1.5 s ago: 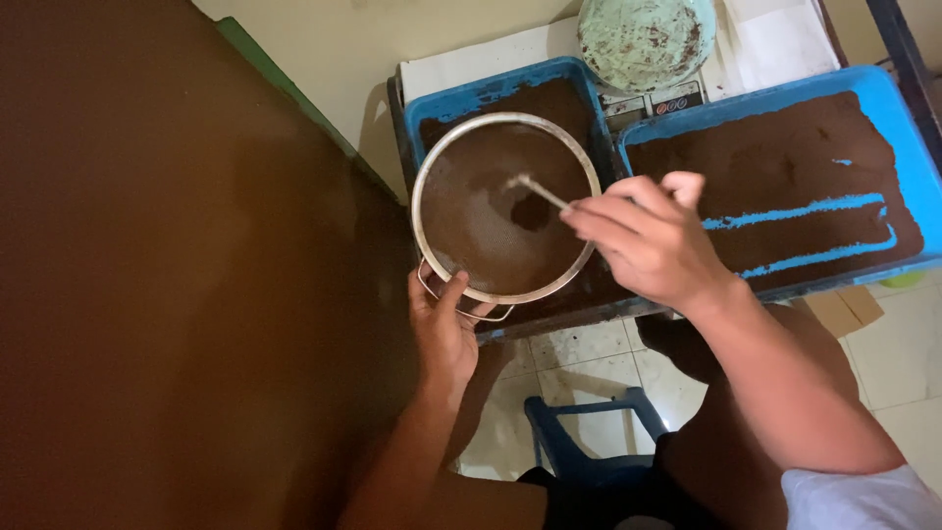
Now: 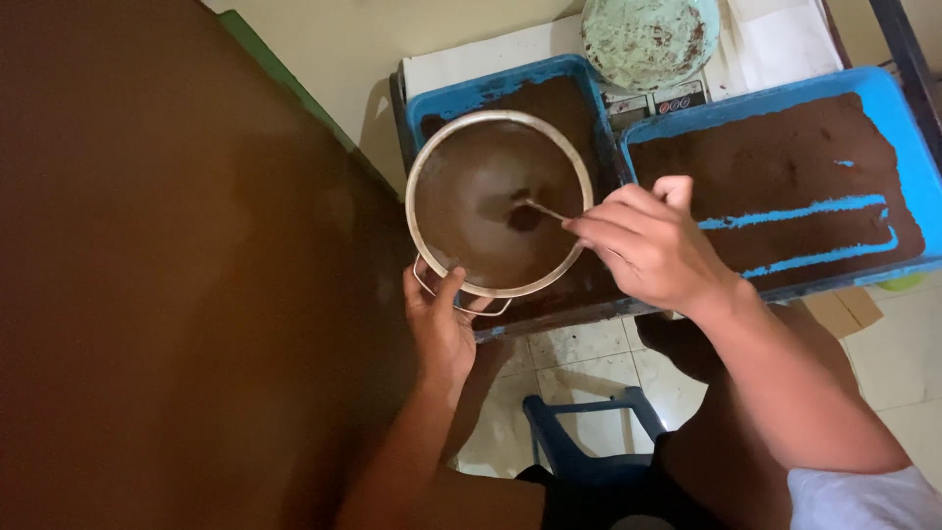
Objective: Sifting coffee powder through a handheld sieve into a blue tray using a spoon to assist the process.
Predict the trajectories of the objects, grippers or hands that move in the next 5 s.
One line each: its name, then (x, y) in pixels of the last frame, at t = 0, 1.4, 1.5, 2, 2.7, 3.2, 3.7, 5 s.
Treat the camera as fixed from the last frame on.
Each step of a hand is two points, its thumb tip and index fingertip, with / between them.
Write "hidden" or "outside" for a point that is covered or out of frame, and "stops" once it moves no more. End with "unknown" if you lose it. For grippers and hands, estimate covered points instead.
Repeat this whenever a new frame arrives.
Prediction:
round metal sieve: (499, 203) (527, 219) (521, 215) (559, 240) (519, 217) (534, 225) (533, 222) (509, 209)
metal spoon: (549, 212) (576, 200) (583, 197) (585, 182) (582, 187) (589, 193) (583, 182) (565, 207)
left hand: (458, 267)/(431, 257) (467, 274)/(452, 259) (460, 271)/(445, 258) (485, 283)/(470, 261) (460, 269)/(438, 255) (474, 272)/(452, 254) (469, 272)/(450, 254) (456, 270)/(430, 256)
right hand: (580, 226)/(577, 231) (625, 209)/(610, 208) (644, 200)/(634, 202) (634, 185)/(623, 184) (632, 191)/(619, 196) (622, 188)/(617, 192) (623, 190)/(615, 188) (611, 213)/(597, 217)

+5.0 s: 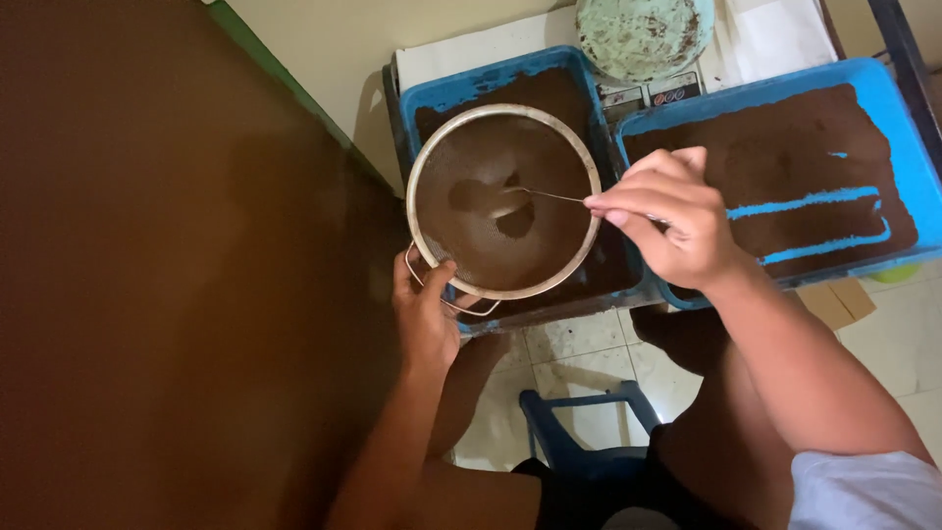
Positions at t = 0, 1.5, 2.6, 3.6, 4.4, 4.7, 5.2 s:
metal spoon: (559, 197) (565, 171) (567, 179) (552, 188) (557, 177) (545, 214) (568, 152)
right hand: (605, 203)/(592, 208) (611, 181)/(596, 178) (603, 191)/(591, 193) (586, 200)/(581, 202) (594, 194)/(582, 196) (580, 220)/(574, 232) (610, 180)/(593, 177)

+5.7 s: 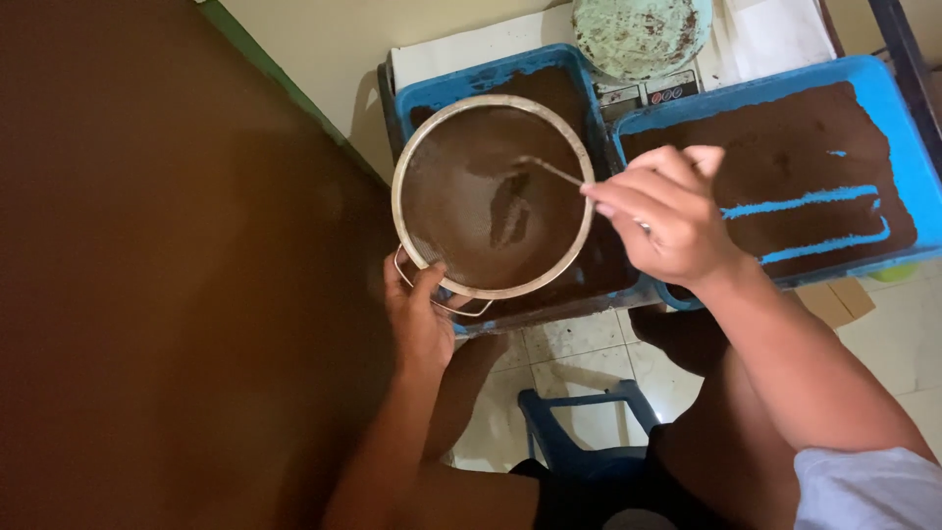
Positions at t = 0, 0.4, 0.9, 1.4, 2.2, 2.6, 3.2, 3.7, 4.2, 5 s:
metal spoon: (559, 172) (553, 220) (549, 180) (552, 206) (552, 198) (541, 207) (562, 189) (560, 168) (568, 162) (585, 149)
right hand: (601, 191)/(587, 195) (595, 221)/(583, 232) (584, 199)/(577, 198) (602, 213)/(587, 217) (584, 212)/(577, 218) (586, 229)/(572, 227) (601, 203)/(588, 204) (599, 189)/(590, 189) (605, 185)/(597, 187) (634, 184)/(619, 176)

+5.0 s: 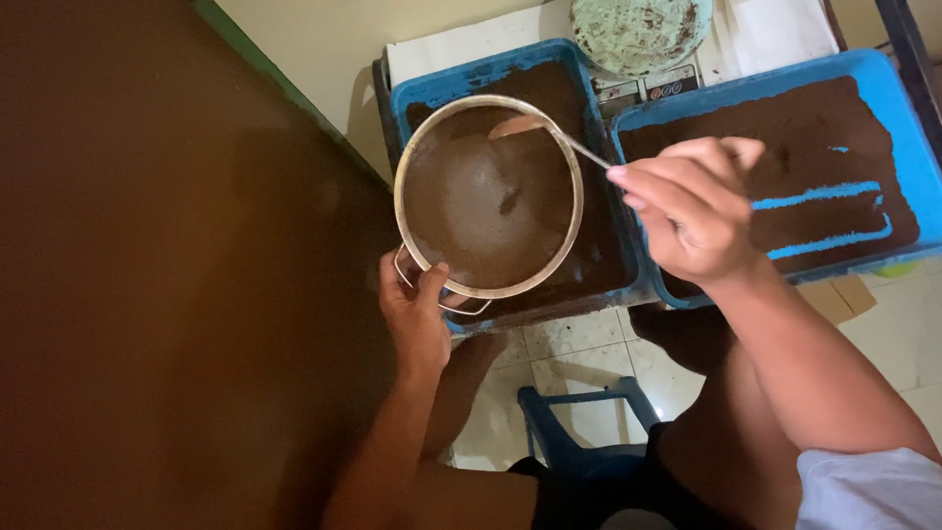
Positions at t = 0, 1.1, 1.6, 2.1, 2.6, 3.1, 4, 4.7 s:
round metal sieve: (489, 196) (537, 159) (742, 139) (715, 114) (534, 173) (560, 182) (520, 195) (512, 198)
metal spoon: (578, 147) (853, 80) outside outside (930, 132) (860, 137) (739, 160) (762, 143)
left hand: (447, 263)/(419, 248) (480, 230)/(463, 208) (654, 214)/(673, 185) (626, 191)/(659, 174) (493, 268)/(461, 253) (519, 275)/(486, 255) (483, 285)/(450, 266) (471, 276)/(439, 262)
right hand: (628, 183)/(612, 175) (919, 120)/(887, 100) outside outside outside (865, 124)/(854, 128) (720, 140)/(720, 175) (868, 80)/(805, 121)

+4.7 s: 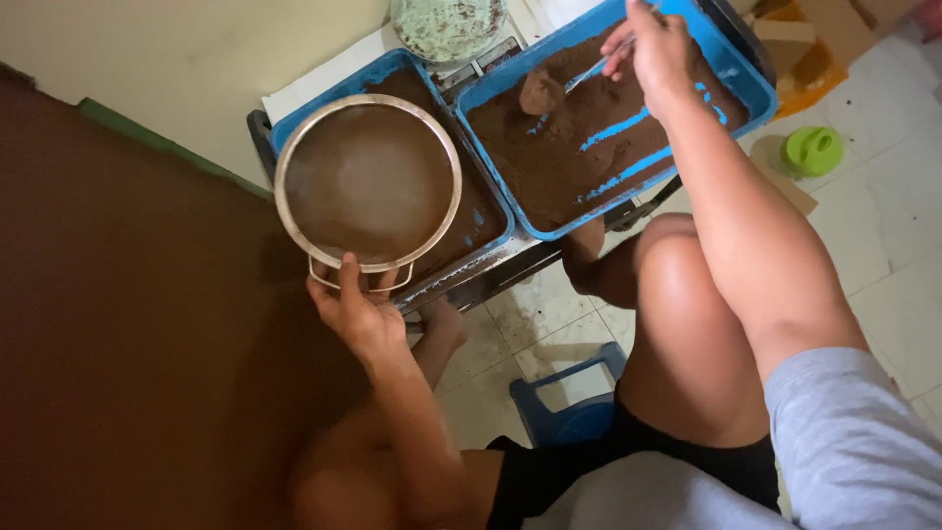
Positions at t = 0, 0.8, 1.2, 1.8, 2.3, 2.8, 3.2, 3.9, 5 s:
round metal sieve: (368, 183) (373, 182) (357, 182) (357, 190) (359, 191) (357, 188) (352, 191) (350, 186) (342, 190)
metal spoon: (580, 78) (402, 125) (391, 136) (389, 135) (348, 135) (350, 142) (370, 176) (357, 179) (340, 158)
left hand: (348, 257)/(325, 256) (329, 233)/(319, 228) (314, 235)/(306, 227) (316, 245)/(307, 238) (319, 246)/(310, 239) (321, 251)/(309, 245) (316, 251)/(299, 247) (312, 255)/(296, 251) (306, 256)/(288, 253)
right hand: outside/(605, 49) (414, 63)/(417, 109) (400, 86)/(406, 122) (385, 100)/(402, 124) (372, 140)/(375, 146) (382, 149)/(370, 159) (390, 178)/(402, 183) (378, 188)/(385, 187) (378, 163)/(365, 164)

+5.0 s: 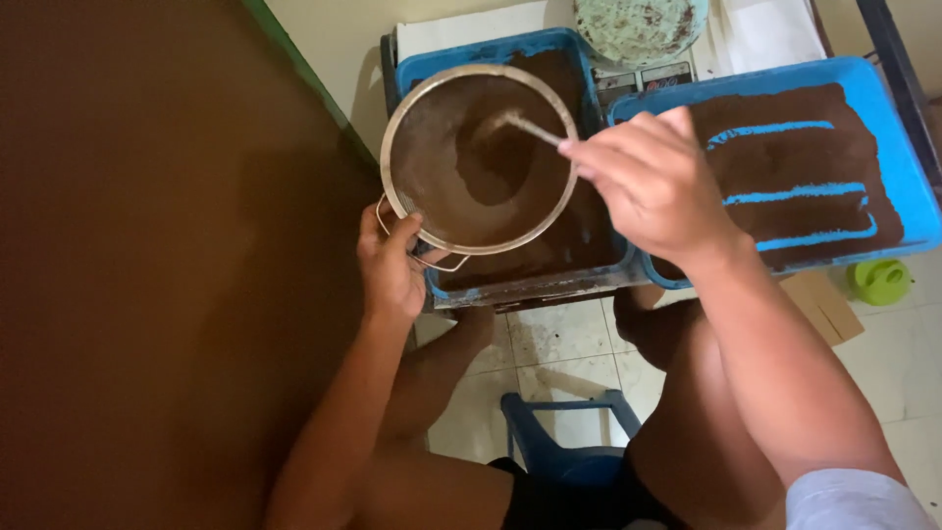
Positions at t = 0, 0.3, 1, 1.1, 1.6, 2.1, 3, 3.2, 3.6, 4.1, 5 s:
metal spoon: (542, 134) (536, 149) (535, 158) (538, 130) (541, 153) (546, 117) (555, 151) (559, 153) (559, 157) stops
right hand: (583, 155)/(566, 150) (573, 160)/(563, 160) (568, 175)/(560, 174) (592, 169)/(571, 156) (588, 166)/(566, 165) (588, 160)/(565, 142) (633, 128)/(632, 132) (638, 119)/(636, 120) (616, 135)/(641, 144) (667, 95)/(686, 113) (590, 174)/(604, 123)

